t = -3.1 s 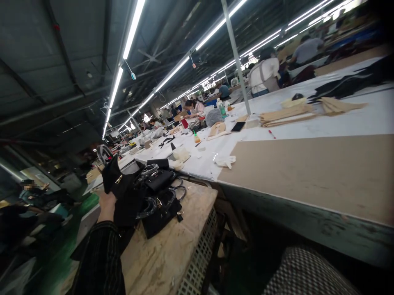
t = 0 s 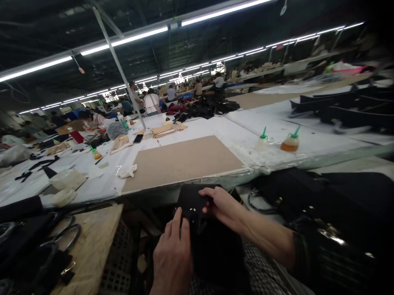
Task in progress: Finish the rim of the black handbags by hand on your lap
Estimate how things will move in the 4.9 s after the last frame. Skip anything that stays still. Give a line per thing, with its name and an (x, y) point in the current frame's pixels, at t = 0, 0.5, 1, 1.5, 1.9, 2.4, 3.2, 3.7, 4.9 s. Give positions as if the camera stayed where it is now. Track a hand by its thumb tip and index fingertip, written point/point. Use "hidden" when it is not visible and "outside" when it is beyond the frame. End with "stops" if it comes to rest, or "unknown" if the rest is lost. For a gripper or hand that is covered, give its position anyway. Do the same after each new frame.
black handbag: (208, 238) (211, 231) (199, 221) (198, 240) (195, 243) (183, 241) (179, 242) (179, 242) (181, 238)
left hand: (182, 236)/(187, 214) (183, 210)/(186, 193) (182, 214)/(189, 197) (174, 248)/(179, 221) (168, 253)/(170, 232) (158, 258)/(160, 243) (155, 240)/(156, 242) (158, 245)/(157, 238) (160, 235)/(160, 244)
right hand: (199, 191)/(204, 193) (196, 184)/(196, 190) (212, 244)/(203, 240) (212, 236)/(213, 241) (190, 218)/(189, 211) (188, 216)/(187, 212) (181, 210)/(185, 209) (186, 213)/(186, 214) (182, 209)/(186, 209)

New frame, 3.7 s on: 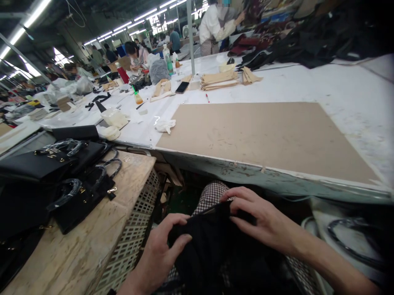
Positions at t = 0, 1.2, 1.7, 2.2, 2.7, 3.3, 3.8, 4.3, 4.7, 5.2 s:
black handbag: (219, 254) (221, 247) (218, 245) (211, 247) (210, 256) (209, 251) (222, 249) (258, 279) (287, 284) (281, 281)
left hand: (187, 235)/(187, 225) (192, 227)/(189, 233) (190, 221)/(183, 233) (201, 221)/(198, 219) (199, 224)/(187, 227) (215, 216)/(213, 214) (226, 214)/(221, 208) (217, 227)/(229, 224) (260, 239)/(255, 235) (253, 224)/(245, 224)
right hand: (238, 218)/(238, 220) (230, 206)/(236, 210) (228, 204)/(231, 208) (223, 205)/(231, 211) (226, 209)/(234, 217) (226, 214)/(230, 220) (261, 282)/(262, 229) outside/(296, 249) outside/(313, 263) (323, 274)/(313, 280)

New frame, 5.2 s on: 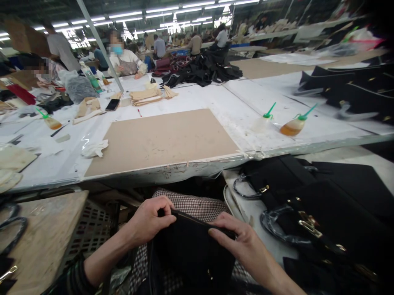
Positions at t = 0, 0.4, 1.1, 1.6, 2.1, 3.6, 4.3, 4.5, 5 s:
black handbag: (192, 254) (192, 254) (194, 260) (183, 252) (183, 253) (145, 233) (172, 261) (172, 262) (170, 250)
left hand: (174, 217)/(167, 221) (174, 216)/(168, 222) (179, 218)/(171, 224) (160, 223)/(153, 220) (160, 217)/(149, 221) (147, 222)/(150, 227) (140, 234)/(142, 222) (143, 234)/(147, 217) (144, 224)/(146, 223)
right hand: (211, 229)/(210, 237) (212, 227)/(210, 236) (196, 225)/(204, 238) (180, 219)/(180, 227) (180, 221)/(180, 229) (161, 222)/(161, 225) (159, 225)/(162, 233) (163, 225)/(167, 230) (157, 212)/(162, 219)

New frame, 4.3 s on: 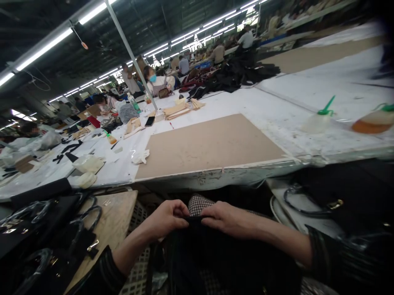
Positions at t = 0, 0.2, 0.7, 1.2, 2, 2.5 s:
black handbag: (222, 258) (222, 259) (218, 249) (222, 252) (215, 255) (222, 255)
left hand: (189, 228)/(189, 218) (192, 228)/(192, 215) (190, 221)/(191, 221) (195, 222)/(190, 218) (195, 215)/(195, 219) (191, 218)/(193, 220)
right hand: (205, 222)/(209, 231) (209, 223)/(213, 229) (201, 213)/(205, 219) (201, 225)/(206, 223) (202, 223)/(201, 224) (202, 217)/(212, 227)

